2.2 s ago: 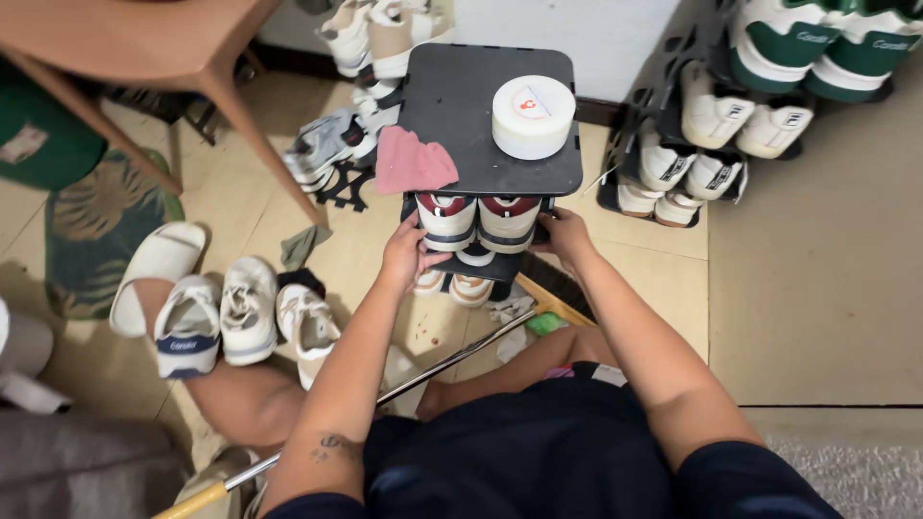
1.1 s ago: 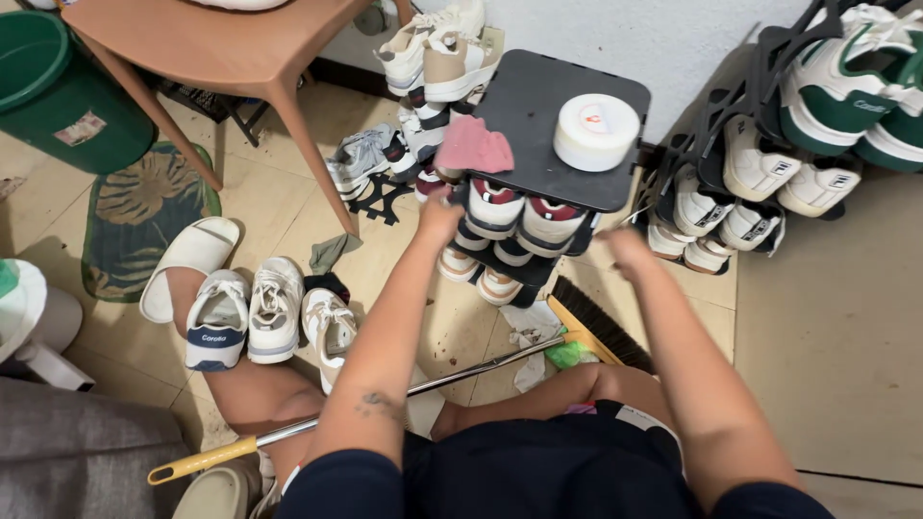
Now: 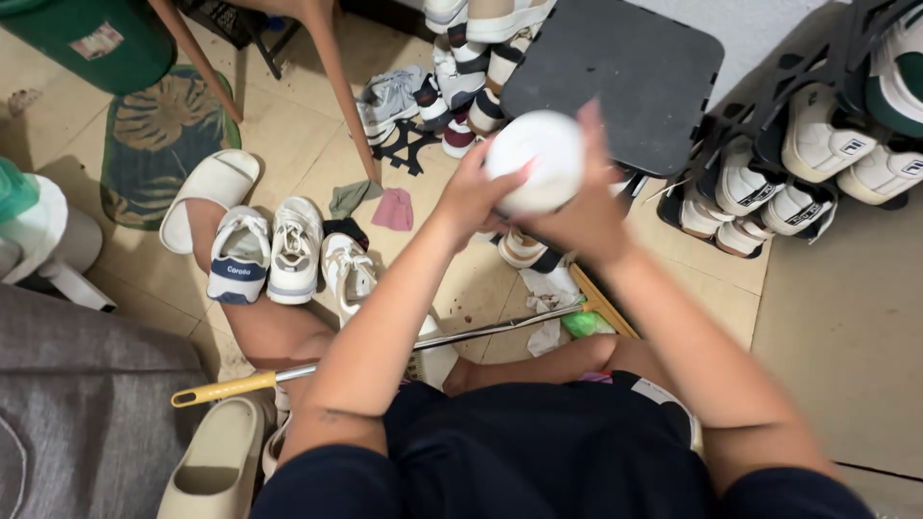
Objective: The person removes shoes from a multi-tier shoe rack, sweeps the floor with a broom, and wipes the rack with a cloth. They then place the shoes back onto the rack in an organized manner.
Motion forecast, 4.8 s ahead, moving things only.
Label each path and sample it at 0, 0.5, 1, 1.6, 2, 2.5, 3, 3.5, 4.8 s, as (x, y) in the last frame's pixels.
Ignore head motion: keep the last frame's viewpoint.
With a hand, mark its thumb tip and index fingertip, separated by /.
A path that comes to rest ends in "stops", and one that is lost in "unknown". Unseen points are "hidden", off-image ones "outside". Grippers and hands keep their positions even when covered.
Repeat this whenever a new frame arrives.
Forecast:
round white tub: (535, 163) (434, 239) (427, 236) hidden hidden hidden hidden hidden hidden
pair of white sneakers with maroon lining: (570, 196) (570, 196) (545, 191) (526, 243) (398, 255) (411, 214) (431, 213) stops
pair of white sneakers with navy heels: (526, 211) (526, 211) (526, 211) (526, 211) (526, 211) (526, 211) (527, 212) (516, 225) (343, 224)
left hand: (509, 172)/(499, 144) (427, 239)/(424, 238) (583, 243)/(592, 180) (504, 300)/(491, 253) (409, 297)/(390, 259) (465, 268)/(448, 239) (552, 243)/(541, 208) (527, 271)/(511, 239) (379, 250)/(347, 236)
right hand: (519, 219)/(597, 109) (564, 256)/(566, 228) (616, 199)/(620, 188) (609, 184)/(603, 182) (574, 251)/(569, 227) (584, 217)/(570, 185) (584, 216)/(575, 183) (575, 215)/(566, 182) (563, 273)/(544, 251)

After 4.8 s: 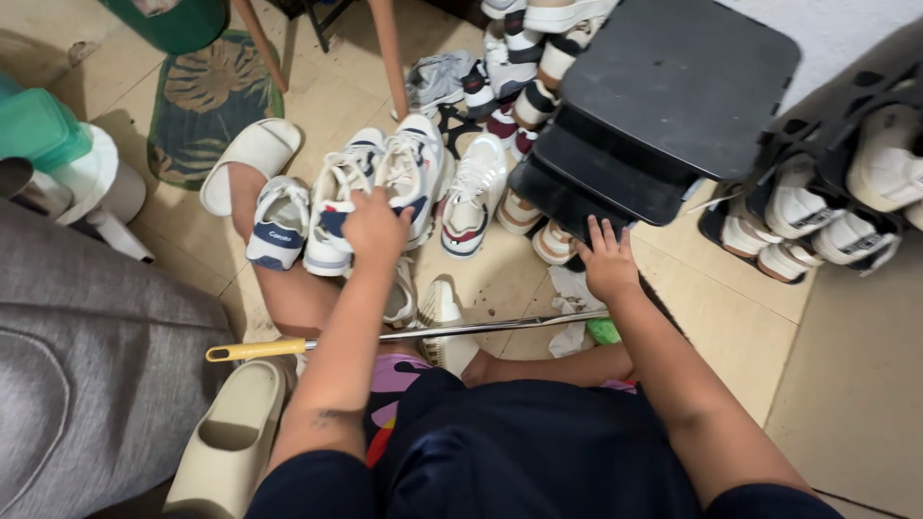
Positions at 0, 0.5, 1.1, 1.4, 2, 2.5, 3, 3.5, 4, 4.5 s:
pair of white sneakers with navy heels: (378, 185) (338, 196) stops
pair of cream sneakers with tan trim: (537, 228) (537, 228) (542, 223) (543, 245) (427, 165) (411, 203) (419, 207) (398, 269) stops
green and white wipes pack: (603, 330) (603, 330) (603, 330) (603, 330) (603, 330) (598, 298) (592, 254) (563, 249) (621, 282) (652, 267)
white wipe: hidden hidden hidden hidden hidden hidden hidden hidden (590, 210) (436, 138)
left hand: (412, 215)/(381, 197) (505, 274)/(517, 239) (548, 260)/(554, 232) (546, 291)/(540, 277) (394, 236)/(367, 206) (439, 245)/(419, 224) (456, 241)/(431, 215) (523, 230)/(521, 217) (596, 237)/(595, 218) (469, 171)/(455, 162)
right hand: (595, 262)/(578, 238) (588, 251)/(575, 229) (590, 252)/(572, 224) (603, 255)/(588, 222) (614, 295)/(613, 291) (591, 329)/(593, 327) (613, 251)/(615, 251) (601, 243)/(581, 228) (632, 250)/(607, 222) (680, 230)/(637, 211)

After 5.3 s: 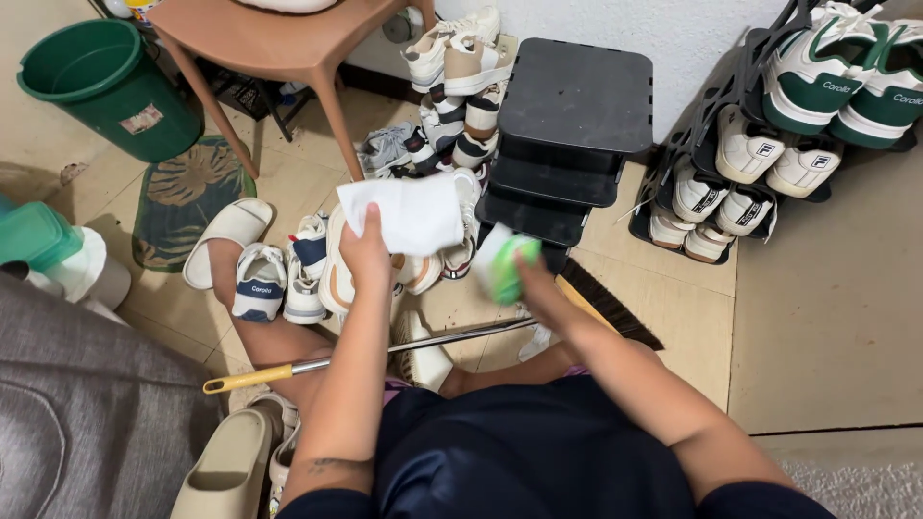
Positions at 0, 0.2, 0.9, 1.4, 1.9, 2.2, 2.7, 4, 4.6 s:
black plastic shoe rack: (562, 144) (562, 144) (566, 131) (571, 161) (573, 167) (543, 187) (516, 187) (566, 166) (546, 166)
black square rack panel: (575, 95) (575, 95) (577, 87) (573, 146) (577, 151) (546, 171) (516, 175) (571, 150) (547, 150)
green and white wipes pack: (508, 267) (487, 299) stops
white wipe: (404, 213) (408, 241) (398, 250) (516, 237) (461, 238) (428, 239) (590, 208) (456, 132) (505, 194)
left hand: (371, 208)/(374, 204) (379, 228)/(378, 223) (391, 234)/(390, 227) (497, 183)/(497, 176) (499, 192)/(498, 179) (412, 234)/(410, 213) (541, 221)/(561, 208) (444, 173)/(451, 162) (474, 225)/(493, 213)
right hand: (521, 253)/(524, 248) (505, 262)/(533, 256) (584, 196)/(573, 192) (537, 272)/(531, 270) (598, 244)/(654, 198) (576, 260)/(613, 208) (558, 272)/(581, 224) (576, 251)/(606, 204) (572, 240)/(601, 196)

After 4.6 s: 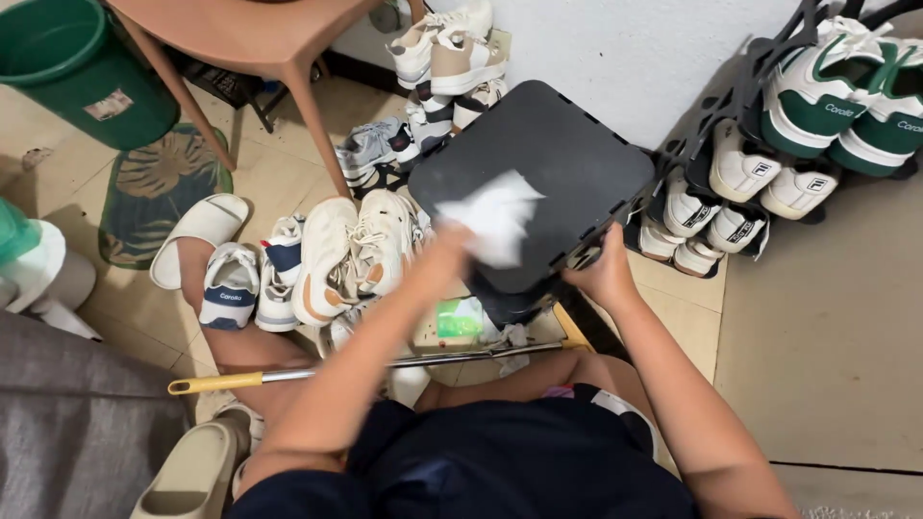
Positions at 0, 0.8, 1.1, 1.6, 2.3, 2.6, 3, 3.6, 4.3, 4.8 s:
black plastic shoe rack: (531, 199) (562, 184) (554, 170) (555, 168) (589, 162) (588, 162) (592, 162) (485, 239) (522, 249) (523, 282)
black square rack panel: (531, 185) (577, 140) (562, 143) (562, 128) (603, 115) (600, 125) (618, 123) (533, 217) (526, 333) (525, 365)
white wipe: (493, 216) (462, 199) (565, 245) (524, 197) (530, 239) (541, 242) (543, 231) (416, 259) (439, 293) (442, 314)
left hand: (459, 247)/(480, 235) (465, 227)/(475, 203) (545, 243)/(559, 232) (500, 202)/(521, 195) (529, 197)/(533, 195) (526, 200)/(528, 202) (522, 185)/(521, 178) (419, 204)/(422, 205) (463, 243)/(462, 224) (482, 276)/(488, 259)
right hand: (563, 265)/(595, 221) (611, 210)/(635, 178) (602, 216)/(624, 174) (602, 192)/(621, 164) (645, 181)/(665, 141) (631, 184)/(653, 156) (632, 203)/(628, 203) (656, 227)/(639, 217) (581, 227)/(586, 201) (543, 276)/(570, 205)

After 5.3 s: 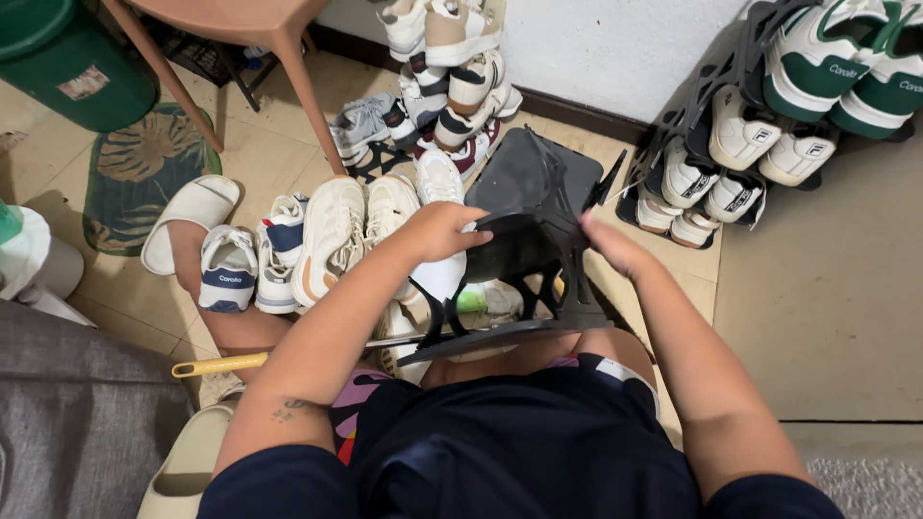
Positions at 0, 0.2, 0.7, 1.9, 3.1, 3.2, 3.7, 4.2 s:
black plastic shoe rack: (519, 252) (529, 244) (525, 240) (538, 187) (511, 171) (512, 177) (504, 226) (507, 297)
black square rack panel: (505, 339) (499, 325) (504, 313) (438, 210) (506, 161) (500, 172) (479, 193) (455, 125)
white wipe: (438, 274) (438, 262) (483, 183) (476, 309) (462, 300) (406, 272) (422, 216) (414, 175)
left hand: (488, 238)/(491, 223) (481, 227)/(480, 205) (469, 213)/(482, 197) (497, 260)/(445, 222) (456, 254)/(415, 227) (377, 243)/(353, 214) (385, 133)/(398, 165) (331, 133)/(349, 118)
right hand: (587, 212)/(572, 215) (585, 213)/(583, 231) (568, 202)/(584, 238) (589, 190)/(576, 211) (485, 236)/(506, 231) (487, 266)/(500, 261) (522, 288)/(522, 283) (637, 213)/(552, 239)

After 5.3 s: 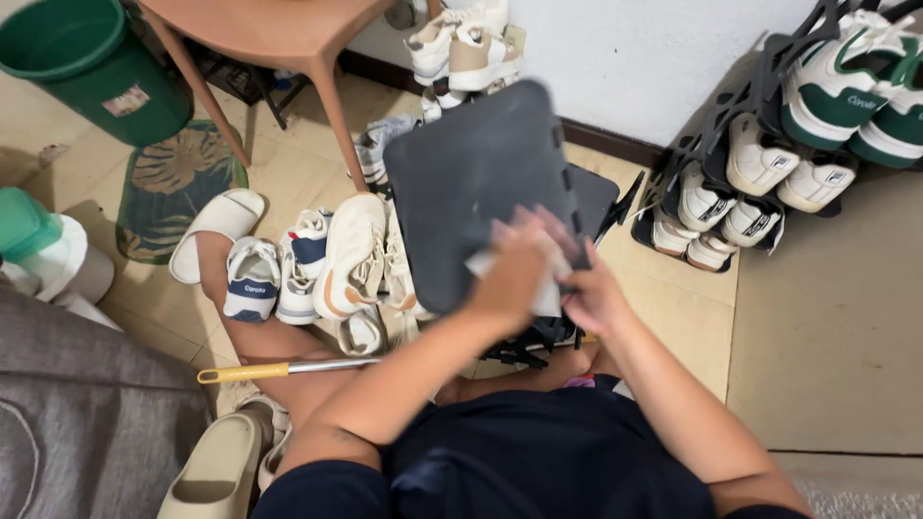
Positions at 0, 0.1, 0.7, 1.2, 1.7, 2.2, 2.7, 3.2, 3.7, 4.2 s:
black square rack panel: (483, 195) (468, 218) (492, 250) (528, 200) (567, 140) (537, 164) (454, 285) (537, 200) (543, 157) (399, 208)
white wipe: (531, 271) (529, 264) (482, 146) (483, 224) (469, 224) (523, 245) (496, 233) (499, 234) (415, 216) (325, 273)
left hand: (525, 262)/(536, 230) (540, 251)/(563, 221) (489, 137)/(495, 118) (482, 211)/(481, 195) (476, 214)/(492, 204) (535, 261)/(540, 232) (491, 238)/(500, 211) (509, 263)/(520, 246) (412, 215)/(419, 195) (341, 257)/(344, 243)
right hand: (565, 281)/(565, 228) (561, 297)/(560, 240) (564, 307)/(566, 256) (599, 296)/(601, 239) (618, 258)/(631, 200) (605, 277)/(611, 224) (538, 331)/(524, 281) (615, 291)/(609, 242) (626, 243)/(623, 187) (588, 238)/(579, 227)

